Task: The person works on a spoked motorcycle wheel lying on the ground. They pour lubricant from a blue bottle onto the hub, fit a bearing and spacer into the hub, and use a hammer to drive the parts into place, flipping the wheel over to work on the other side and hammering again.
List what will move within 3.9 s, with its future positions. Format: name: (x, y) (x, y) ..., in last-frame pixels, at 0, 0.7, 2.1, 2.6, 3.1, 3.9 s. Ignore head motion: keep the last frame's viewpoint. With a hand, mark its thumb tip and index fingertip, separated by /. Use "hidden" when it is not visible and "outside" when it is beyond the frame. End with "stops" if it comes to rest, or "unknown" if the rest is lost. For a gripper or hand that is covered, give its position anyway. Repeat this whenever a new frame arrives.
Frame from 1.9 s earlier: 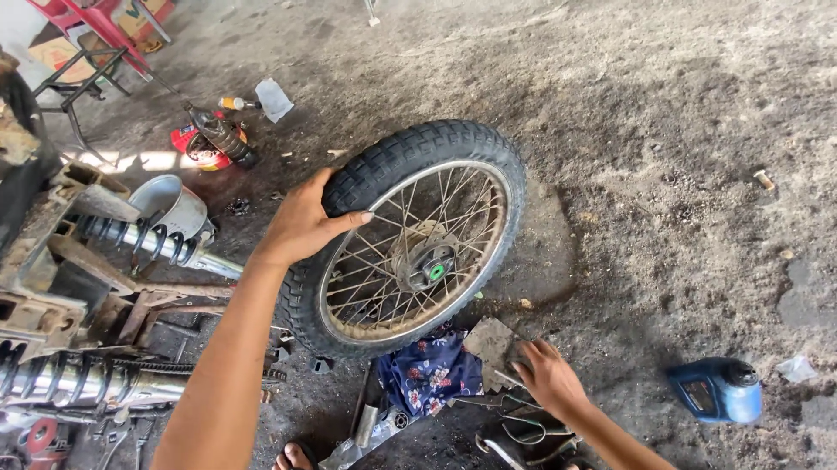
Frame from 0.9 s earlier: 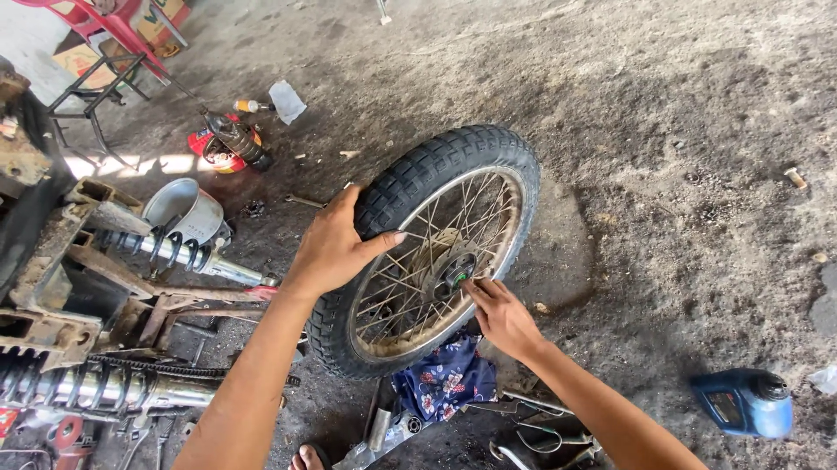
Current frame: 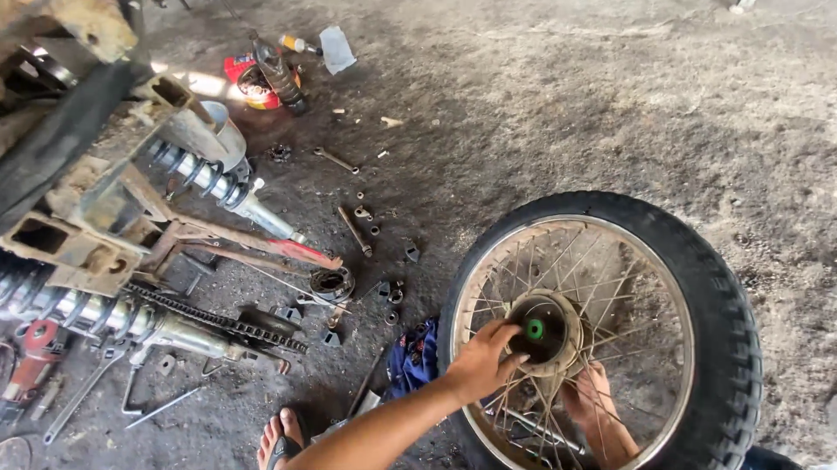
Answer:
spoked motorcycle wheel: (582, 337) (515, 349) (634, 387) (644, 344) (688, 293) (669, 250)
left hand: (521, 356)/(514, 325) (487, 376)/(500, 369) (533, 421)/(563, 383) (583, 431)/(560, 368) (282, 410)/(269, 411) (276, 404)/(263, 415)
right hand: (577, 359)/(570, 353) (563, 390)/(570, 368) unknown

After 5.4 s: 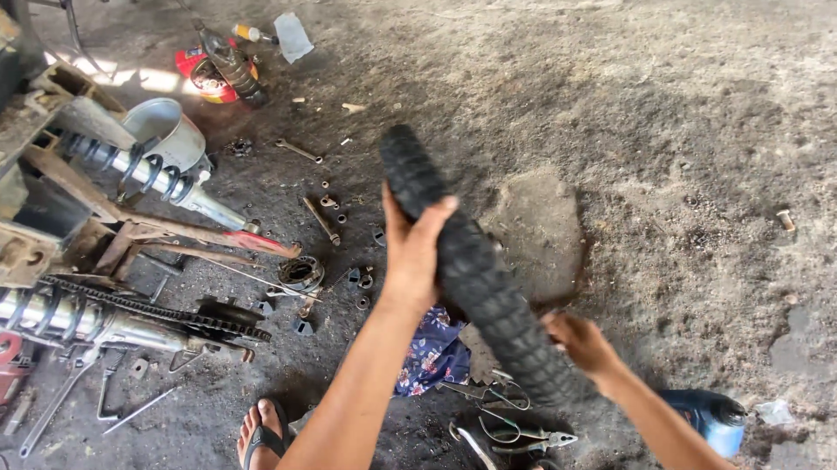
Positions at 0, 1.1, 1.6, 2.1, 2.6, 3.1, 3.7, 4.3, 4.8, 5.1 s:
spoked motorcycle wheel: (473, 272) (473, 334) (472, 332) (481, 325) stops
metal-handled hammer: hidden hidden hidden outside outside outside (595, 433) (541, 374) (517, 358) (514, 349)
short metal socket tube: hidden hidden hidden hidden outside outside (470, 312) (467, 317) stops
left hand: (455, 205)/(392, 172) (368, 336)/(367, 345) (372, 341)/(361, 326) outside outside outside (471, 323)/(471, 300) (472, 330)/(470, 308) (469, 335)/(467, 310) (478, 336)/(467, 309)
right hand: (549, 318)/(540, 320) (510, 390)/(523, 378) (531, 401)/(537, 383) outside (535, 467)/(550, 467) outside (593, 442)/(593, 417) (546, 372)/(544, 355) (529, 364)/(526, 335) (524, 355)/(525, 321)

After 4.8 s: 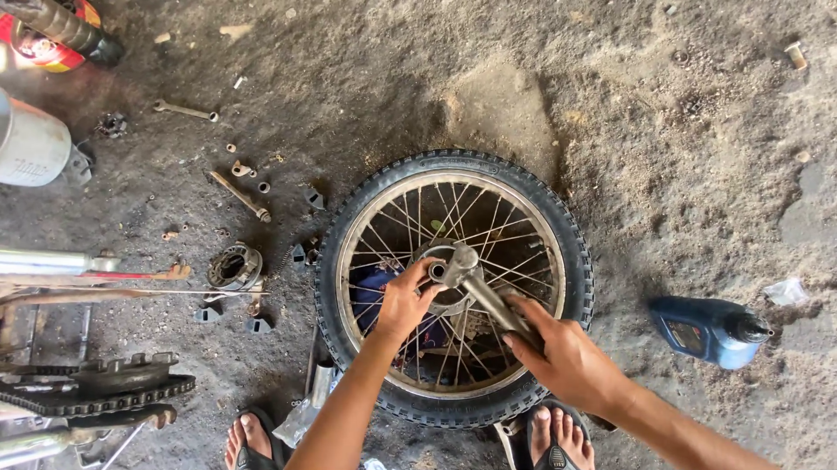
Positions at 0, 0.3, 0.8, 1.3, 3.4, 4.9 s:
spoked motorcycle wheel: (452, 285) (452, 285) (452, 285) (452, 285) (452, 285) (608, 193)
metal-handled hammer: (502, 311) (493, 300) (468, 301) (464, 304) (667, 415) (667, 415)
left hand: (444, 288)/(437, 259) (454, 290)/(436, 259) (446, 285)/(433, 267) (444, 284)/(434, 267) (294, 393)/(283, 389) (405, 269)/(454, 266)
right hand: (509, 341)/(505, 297) (501, 333)/(501, 280) (482, 337)/(472, 276) (483, 333)/(472, 281) (510, 454)/(504, 419) (690, 268)/(711, 223)

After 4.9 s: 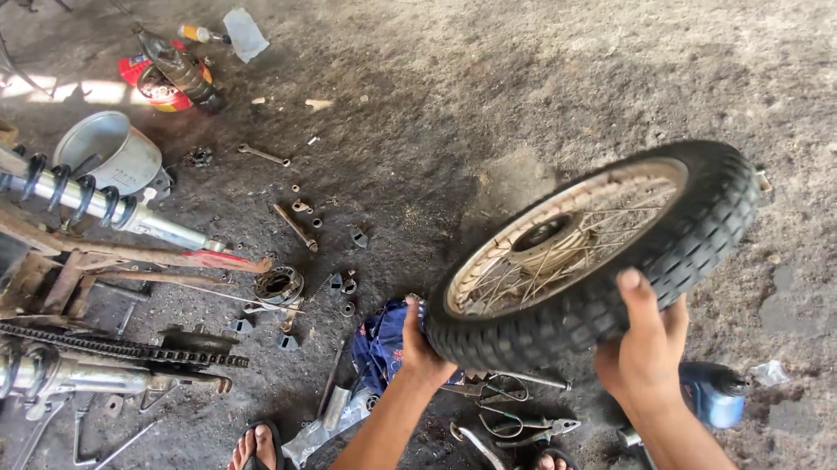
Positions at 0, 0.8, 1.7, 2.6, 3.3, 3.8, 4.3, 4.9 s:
spoked motorcycle wheel: (582, 251) (482, 336) stops
metal-handled hammer: (637, 444) (637, 444) hidden (591, 386) (497, 323) (498, 336) (502, 339) (646, 458)
short metal socket tube: hidden hidden (441, 468) (475, 335) (471, 338) (469, 341) (474, 337) (436, 383)
left hand: (423, 308)/(461, 314) (390, 404)/(377, 390) (383, 429)/(385, 418) (481, 343)/(472, 323) (481, 342)/(470, 327) (482, 341)/(471, 328) (481, 341)/(470, 324) (444, 405)/(444, 389)
right hand: (629, 276)/(641, 257) (568, 409)/(567, 421) unknown

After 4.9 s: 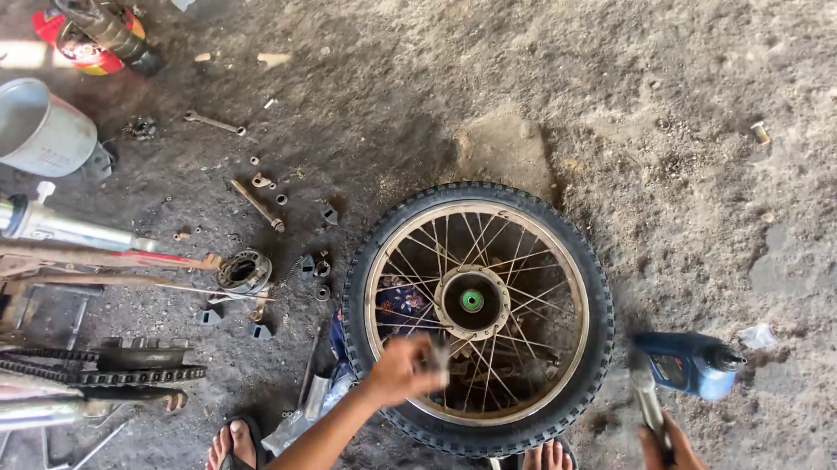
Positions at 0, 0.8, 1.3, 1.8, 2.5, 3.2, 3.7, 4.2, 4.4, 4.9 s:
spoked motorcycle wheel: (479, 315) (479, 315) (484, 302) (441, 275) (498, 189) (501, 196) (499, 200) stops
left hand: (443, 382)/(443, 363) (431, 359)/(429, 358) (372, 328)/(359, 333) (356, 225)/(326, 200) (437, 119)/(442, 5) (418, 133)/(427, 24) (412, 142)/(421, 39) (409, 147)/(414, 44) (413, 148)/(419, 44) (404, 146)/(409, 42)
right hand: (643, 427)/(660, 413) (608, 399)/(611, 387) (585, 357)/(587, 369) (502, 383)/(474, 399) (461, 382)/(444, 352) (468, 350)/(468, 312) (478, 299)/(472, 251) (465, 291)/(470, 252) stops

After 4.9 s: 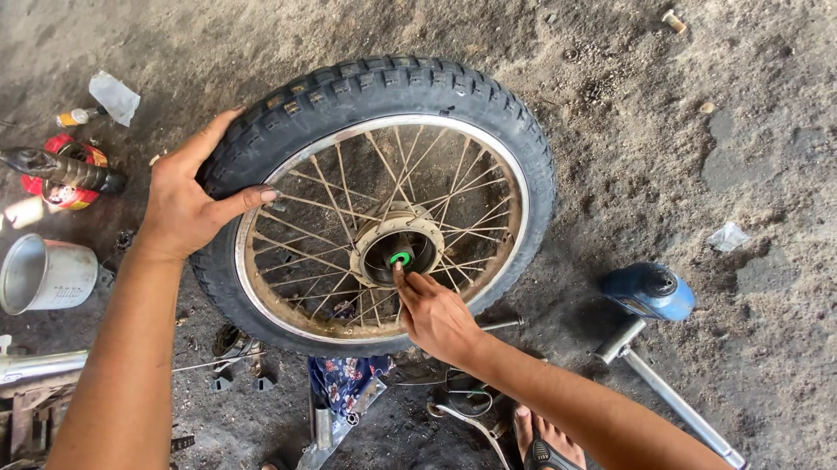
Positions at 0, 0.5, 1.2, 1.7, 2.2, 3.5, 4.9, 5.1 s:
spoked motorcycle wheel: (379, 217) (373, 227) (614, 219) (588, 236) (594, 233) (557, 241) (357, 245) (357, 247)
left hand: (273, 196)/(239, 112) (284, 203)/(237, 113) (485, 303)/(477, 273) (478, 288)/(481, 271) (484, 297)/(489, 269) (464, 315)/(469, 267) (217, 252)/(202, 202) (220, 249)/(203, 199)
right hand: (408, 301)/(399, 265) (416, 301)/(409, 263) (601, 246)/(599, 246) (584, 262)/(579, 249) (589, 267)/(587, 255) (559, 268)/(559, 239) (588, 372)/(579, 353) (588, 374)/(579, 356)

